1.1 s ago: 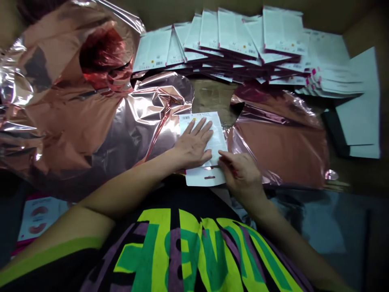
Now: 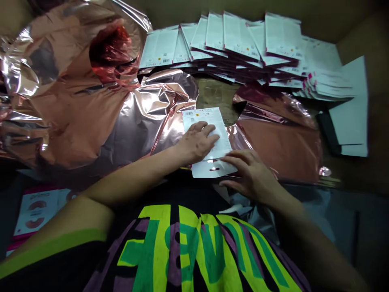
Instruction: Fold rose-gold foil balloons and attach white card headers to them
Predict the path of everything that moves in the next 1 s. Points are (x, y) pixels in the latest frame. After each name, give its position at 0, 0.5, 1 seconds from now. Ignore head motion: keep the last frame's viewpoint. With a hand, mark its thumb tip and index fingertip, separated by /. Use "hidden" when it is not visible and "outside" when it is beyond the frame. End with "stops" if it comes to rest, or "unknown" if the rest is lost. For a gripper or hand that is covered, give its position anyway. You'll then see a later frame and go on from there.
white card packet with hang tab: (208, 142) (204, 144) (200, 139)
left hand: (219, 150)/(220, 143) (201, 177)/(196, 174) (197, 174)/(206, 161)
right hand: (226, 183)/(224, 164) (221, 171)/(217, 169) (205, 181)/(205, 156)

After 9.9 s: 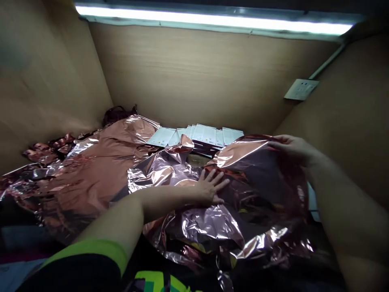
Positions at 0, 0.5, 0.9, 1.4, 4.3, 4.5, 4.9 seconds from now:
rose-gold foil balloon: (225, 203) (207, 196) (207, 191) (198, 192) (202, 196) (197, 196) (198, 201)
left hand: (226, 204)/(227, 181) (216, 175)/(217, 162) (227, 195)/(227, 178) (162, 159)/(161, 157) (165, 202)/(169, 206) (161, 200)/(163, 188) (173, 233)/(184, 204)
right hand: (266, 143)/(266, 143) (248, 142)/(254, 145) (243, 138)/(249, 141) (184, 207)/(178, 206) (232, 222)/(232, 225) (225, 208)/(227, 219) (222, 212)/(226, 219)

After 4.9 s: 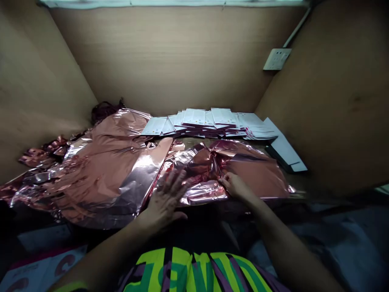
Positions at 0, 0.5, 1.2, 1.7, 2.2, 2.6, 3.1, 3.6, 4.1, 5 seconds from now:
rose-gold foil balloon: (198, 174) (210, 173) (201, 177) (198, 179) (203, 181) (197, 175) (199, 174) (204, 178) (207, 187) (192, 181)
left hand: (181, 203)/(186, 178) (177, 201)/(190, 187) (177, 209)/(190, 192) (175, 182)/(173, 174) (183, 182)/(179, 187) (180, 174)/(169, 175) (189, 176)/(185, 167) (194, 182)/(190, 164) (203, 201)/(211, 190) (182, 184)/(182, 193)
right hand: (219, 180)/(224, 184) (243, 139)/(243, 139) (217, 212)/(201, 191) (220, 178)/(220, 175) (220, 188)/(219, 186) (218, 166)/(215, 170) (222, 169)/(217, 165) (228, 168)/(237, 164) (216, 179)/(214, 170) (190, 199)/(189, 180)

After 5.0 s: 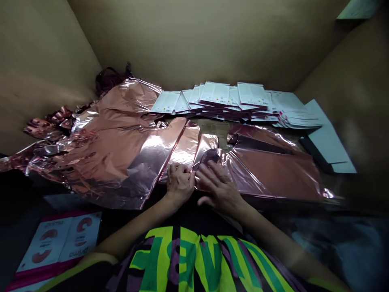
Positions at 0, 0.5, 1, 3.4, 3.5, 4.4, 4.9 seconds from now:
rose-gold foil balloon: (205, 169) (210, 181) (206, 168) (188, 161) (189, 160) (213, 173) hidden
white card packet with hang tab: hidden hidden hidden hidden (166, 144) (194, 162) (205, 169)
left hand: (194, 171)/(192, 180) (198, 192)/(205, 184) (199, 161)/(196, 155) unknown
right hand: (202, 188)/(202, 168) (216, 192)/(207, 183) (209, 165)/(209, 152) (199, 151)/(190, 154) (197, 151)/(191, 154) (214, 222)/(205, 179) (191, 198)/(192, 181)

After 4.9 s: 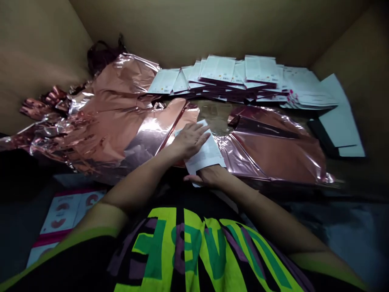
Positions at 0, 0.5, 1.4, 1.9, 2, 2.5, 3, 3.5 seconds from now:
white card packet with hang tab: (201, 152) (200, 153) (200, 154) (204, 154) (203, 151) (196, 143) (199, 145) (195, 141)
left hand: (204, 137)/(202, 135) (209, 147)/(211, 135) (212, 151)/(211, 135) (212, 151)/(212, 134) (211, 151)/(212, 137) (197, 166)/(194, 165) (195, 169)/(198, 165) (193, 166)/(196, 158)
right hand: (185, 179)/(188, 163) (210, 172)/(207, 163) (214, 163)/(211, 150) (223, 191)/(215, 180) (221, 184)/(219, 173) (212, 162)/(212, 164) (209, 167)/(204, 166) (199, 169)/(197, 156)

